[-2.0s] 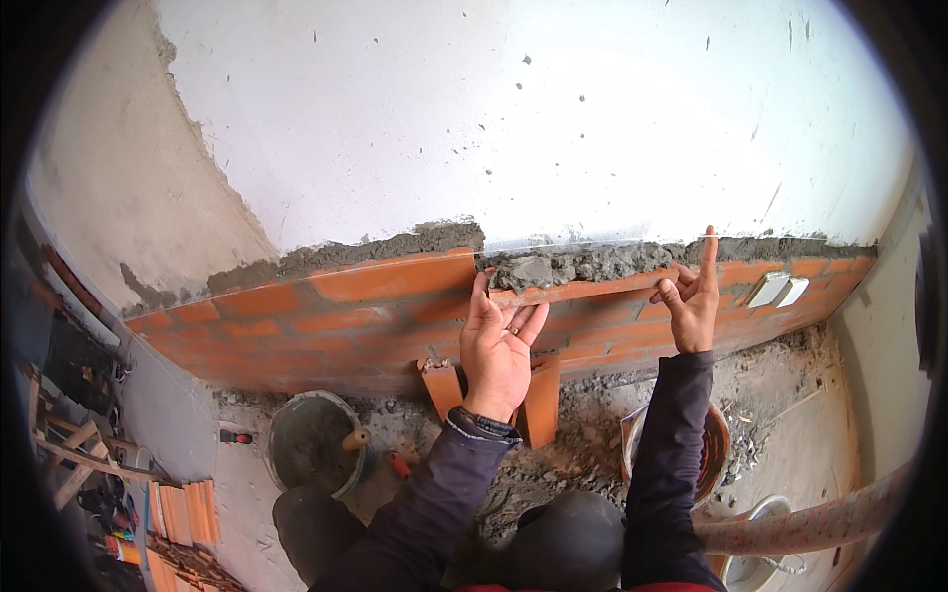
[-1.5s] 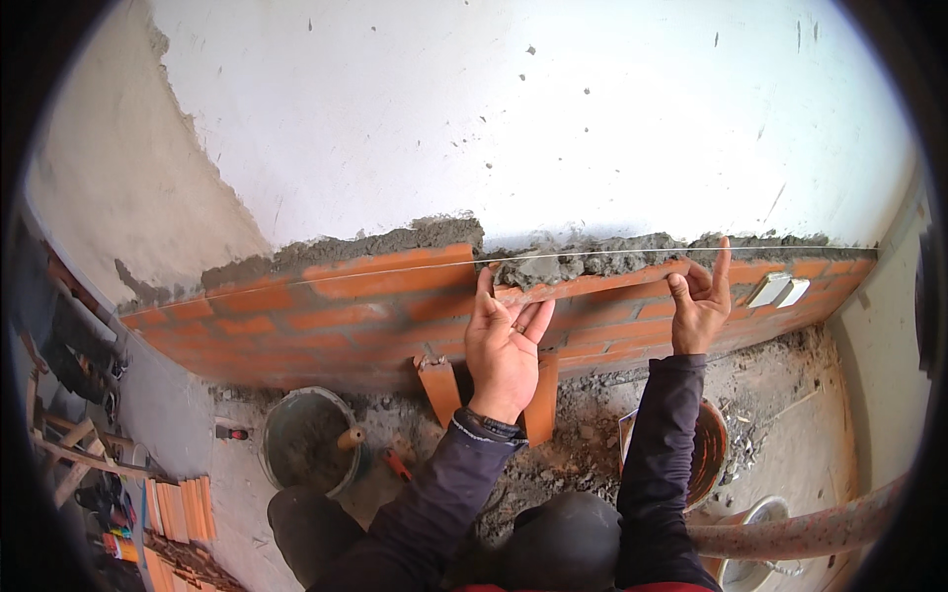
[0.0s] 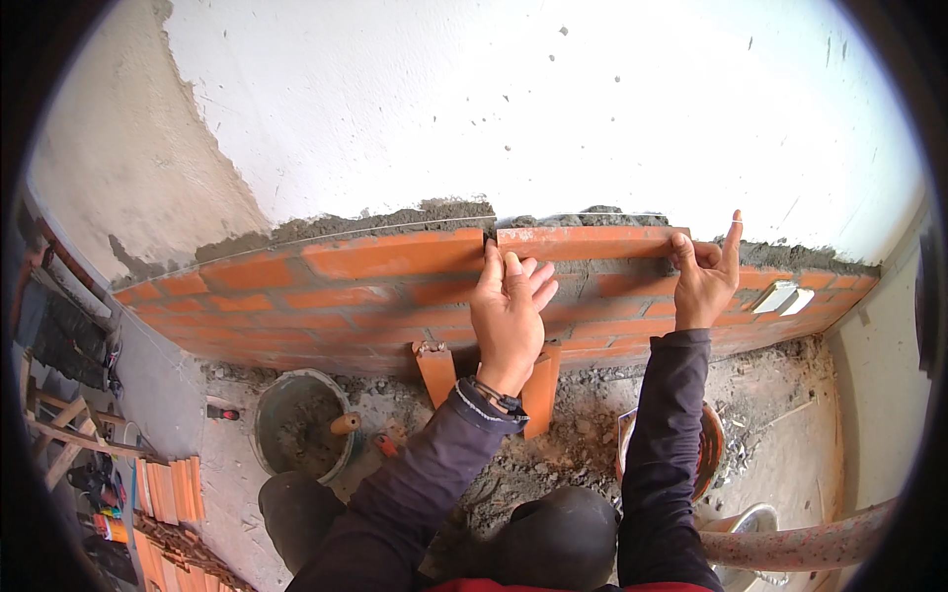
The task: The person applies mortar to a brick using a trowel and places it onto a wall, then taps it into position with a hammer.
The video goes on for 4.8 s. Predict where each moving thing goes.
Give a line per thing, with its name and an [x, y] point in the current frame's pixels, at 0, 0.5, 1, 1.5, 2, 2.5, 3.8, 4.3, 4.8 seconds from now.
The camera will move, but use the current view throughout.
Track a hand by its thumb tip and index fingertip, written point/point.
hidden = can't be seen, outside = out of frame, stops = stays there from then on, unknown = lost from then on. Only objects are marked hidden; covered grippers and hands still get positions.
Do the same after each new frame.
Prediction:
orange and black claw hammer: [388, 448] [388, 448] [388, 448] [388, 448] [388, 448] [388, 448] [520, 420] [600, 444] [740, 378]
left hand: [513, 255]/[494, 244] [589, 289]/[539, 247] [604, 309]/[567, 251] [610, 312]/[575, 248] [599, 319]/[574, 259] [526, 314]/[510, 313] [481, 432]/[472, 418] [554, 433]/[537, 392] [570, 260]/[580, 223]
right hand: [678, 232]/[734, 213] [676, 228]/[730, 215] [672, 224]/[726, 215] [677, 232]/[697, 237] [657, 256]/[666, 247] [456, 474]/[447, 458] [612, 439]/[612, 406] [624, 494]/[658, 481] [753, 487]/[837, 476]

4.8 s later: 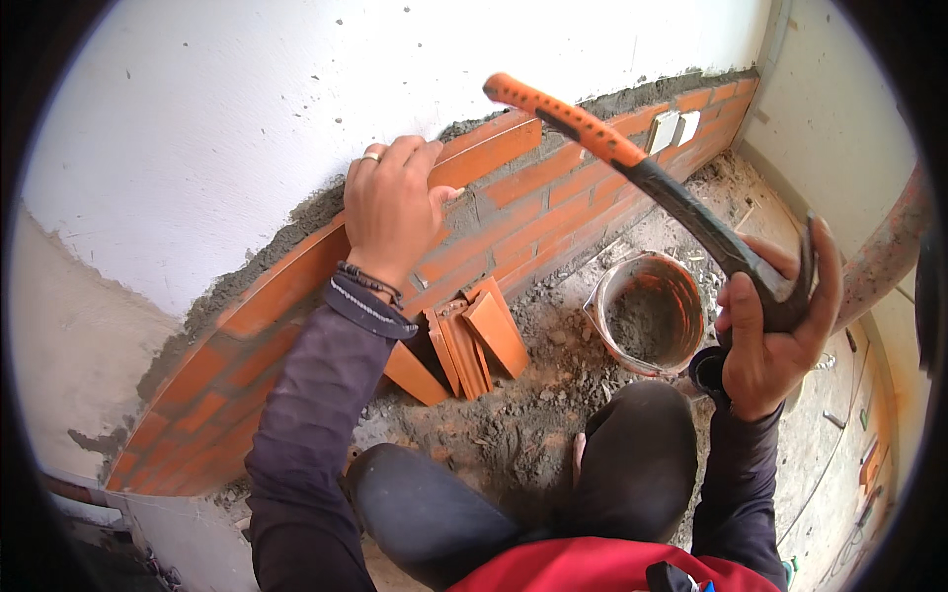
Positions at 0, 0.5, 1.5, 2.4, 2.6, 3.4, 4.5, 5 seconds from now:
long orange brick tile: [471, 157] [474, 158] [459, 164] stops
orange and black claw hammer: [659, 185] [643, 176] [616, 188] [582, 215] [617, 198] [608, 203] [607, 201] [602, 213]
left hand: [447, 190]/[438, 152] [442, 184]/[444, 153] [416, 195]/[402, 173] [409, 197]/[393, 178] [399, 197]/[388, 177] stops
right hand: [742, 278]/[816, 225] [742, 262]/[795, 200] [735, 286]/[805, 220] [698, 304]/[766, 229] [730, 298]/[801, 242] [714, 289]/[775, 226] [713, 287]/[776, 225] [707, 295]/[764, 231]

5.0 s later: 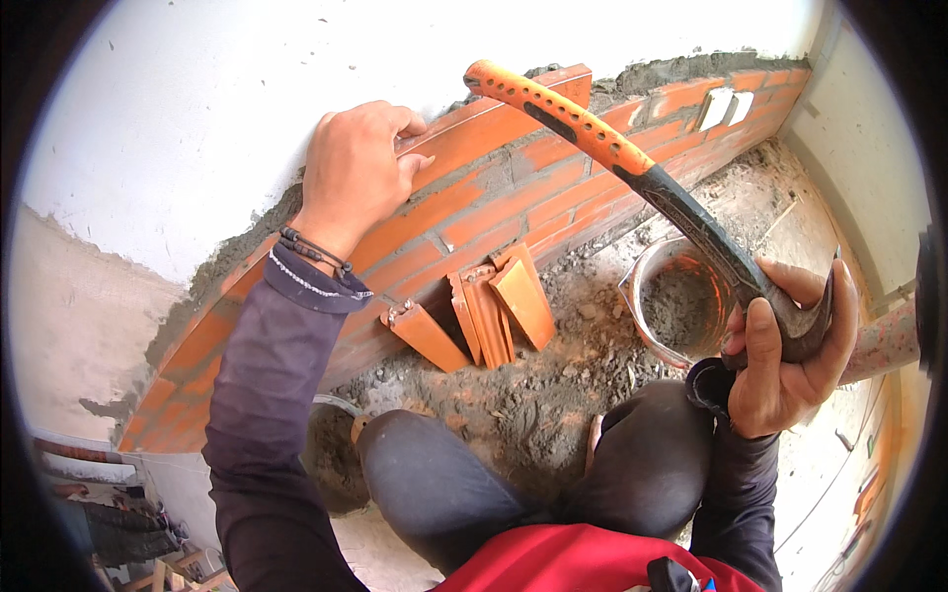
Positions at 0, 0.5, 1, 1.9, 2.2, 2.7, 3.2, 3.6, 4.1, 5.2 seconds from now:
long orange brick tile: [492, 123] [512, 113] [483, 127] [488, 124] [487, 124] [488, 123] [479, 136] [480, 136] [479, 134] [498, 121]
orange and black claw hammer: [664, 192] [761, 173] [772, 179] [689, 189] [669, 197] [665, 194] [628, 196] [619, 193] [621, 190] [655, 164]
left hand: [424, 157]/[417, 128] [494, 113]/[486, 110] [602, 67]/[594, 74] [442, 153]/[423, 126] [445, 148]/[427, 127] [441, 147]/[430, 128] [424, 166]/[400, 139] [426, 167]/[399, 141] [425, 167]/[398, 140] [451, 145]/[442, 116]
right hand: [767, 307]/[838, 249] [825, 312]/[882, 289] [832, 323]/[884, 309] [784, 307]/[846, 267] [773, 316]/[839, 266] [771, 310]/[837, 262] [756, 320]/[843, 257] [758, 319]/[846, 251] [751, 318]/[835, 249] [789, 292]/[859, 226]

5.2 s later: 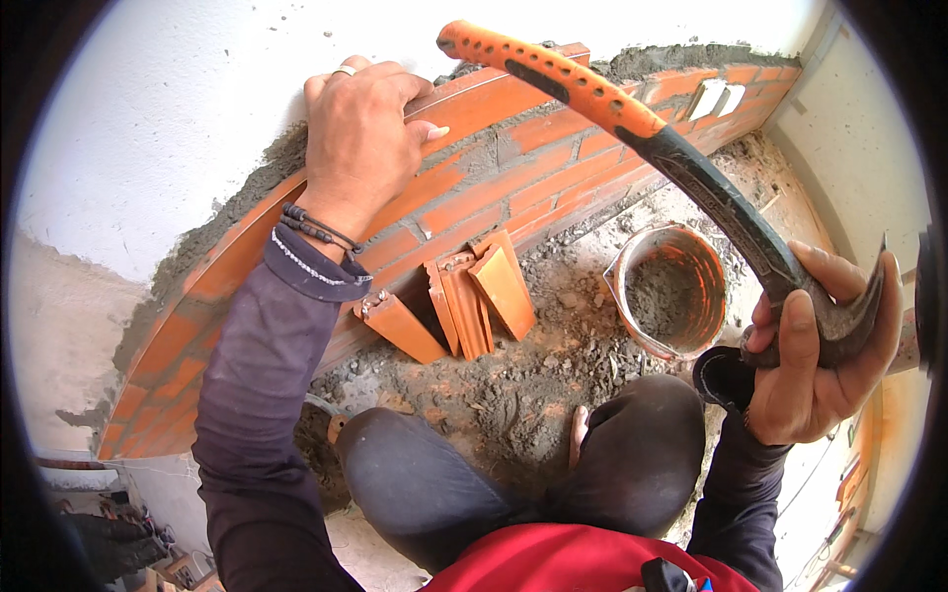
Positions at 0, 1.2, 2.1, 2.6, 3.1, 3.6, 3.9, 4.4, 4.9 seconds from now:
orange and black claw hammer: [671, 152] [682, 180] [561, 339] [502, 407] [467, 423] stops
wooden-handled trowel: [329, 413] [329, 413] [329, 413] [329, 413] [329, 413] [337, 438] [321, 408] [450, 346] [611, 193]
gray-green mortar bucket: [315, 448] [315, 448] [315, 448] [315, 448] [315, 448] [335, 440] [335, 438] [318, 445] [301, 442]
left hand: [433, 124]/[425, 92] [437, 125]/[427, 95] [235, 225]/[243, 219] [391, 510]/[392, 483] [249, 501]/[251, 496] [281, 484]/[295, 474] [266, 462]/[279, 455] [253, 467]/[260, 463] [207, 439]/[209, 430]
right hand: [804, 298]/[873, 235] [806, 297]/[873, 239] [671, 312]/[670, 263] [542, 363]/[530, 349] [546, 364]/[536, 353] [343, 448]/[360, 425] [354, 394]/[342, 389] [508, 330]/[482, 323] [564, 250]/[573, 251]

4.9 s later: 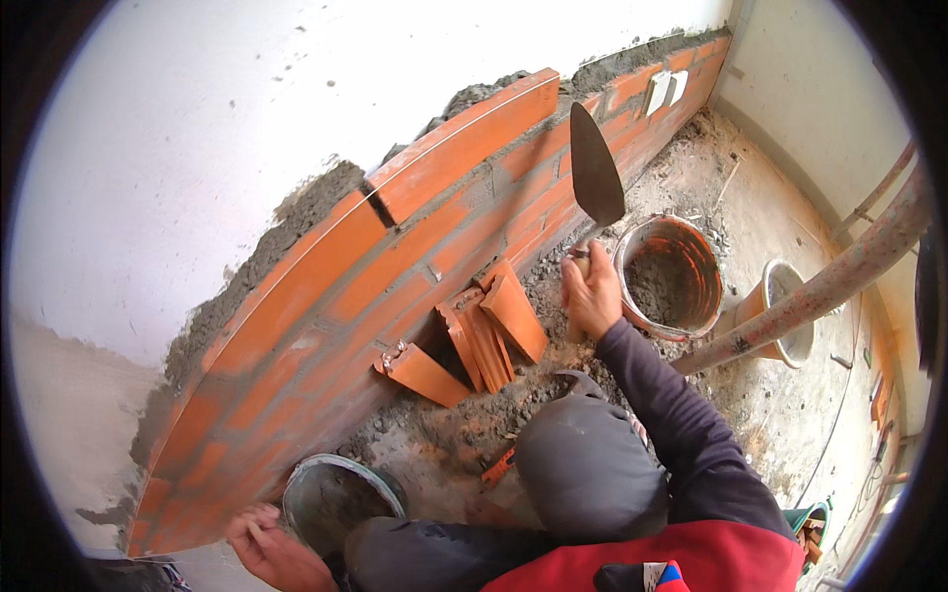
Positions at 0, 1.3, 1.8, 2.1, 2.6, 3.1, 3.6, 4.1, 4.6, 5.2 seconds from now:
wooden-handled trowel: [595, 200] [454, 279] [459, 281] [604, 89] [622, 62] [537, 107] [572, 113] [691, 266] [670, 282] [633, 289]
left hand: [251, 522]/[251, 512] [310, 514]/[310, 514] [338, 516]/[327, 508] [375, 507]/[361, 496] [434, 489]/[420, 468] [456, 472]/[446, 449] [454, 462]/[442, 443] [462, 473]/[448, 450] stops
right hand: [566, 263]/[574, 262] [426, 361]/[432, 345] [479, 374]/[477, 370] [578, 232]/[578, 226] [647, 176]/[657, 178] [614, 153]/[622, 145] [649, 148]/[648, 137] [706, 311]/[707, 312] [682, 314]/[687, 300] [663, 311]/[665, 322]

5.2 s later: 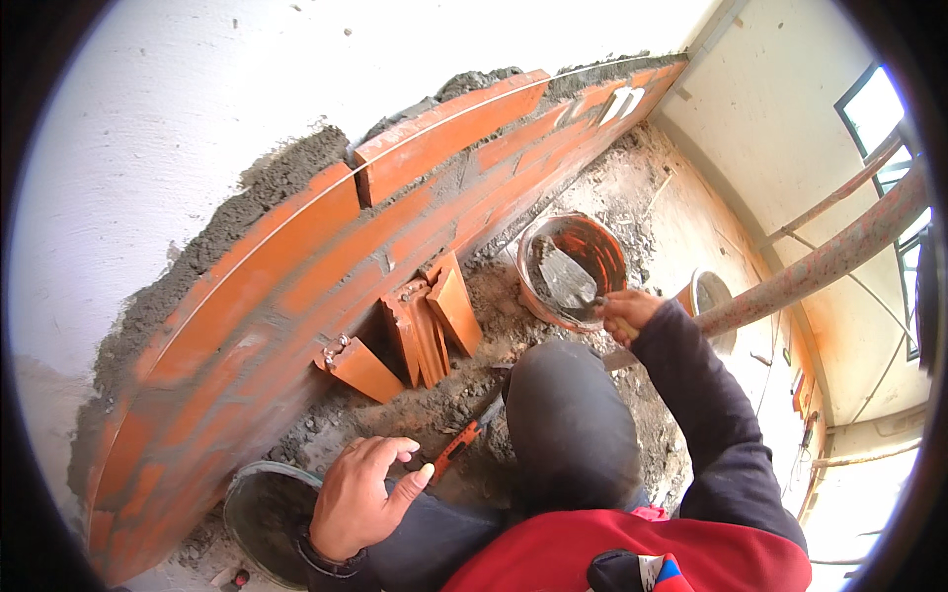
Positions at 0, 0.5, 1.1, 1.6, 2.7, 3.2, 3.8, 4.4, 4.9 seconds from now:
wooden-handled trowel: [575, 289] [629, 201] [509, 185] [567, 79] [498, 53] [514, 58] [548, 69] [563, 60] [582, 60]
left hand: [431, 473]/[410, 449] [422, 489]/[403, 465] [427, 492]/[405, 469] [439, 481]/[417, 456] [448, 466]/[425, 447] [446, 467]/[422, 447] [443, 467]/[422, 447] [448, 472]/[424, 455] [446, 477]/[425, 456]
right hand: [602, 310]/[603, 320] [620, 297]/[605, 262] [490, 284]/[482, 255] [626, 144]/[635, 123] [571, 90]/[569, 76] [586, 83]/[583, 67] [616, 100]/[616, 83] [647, 87]/[647, 71] [658, 89]/[655, 73]

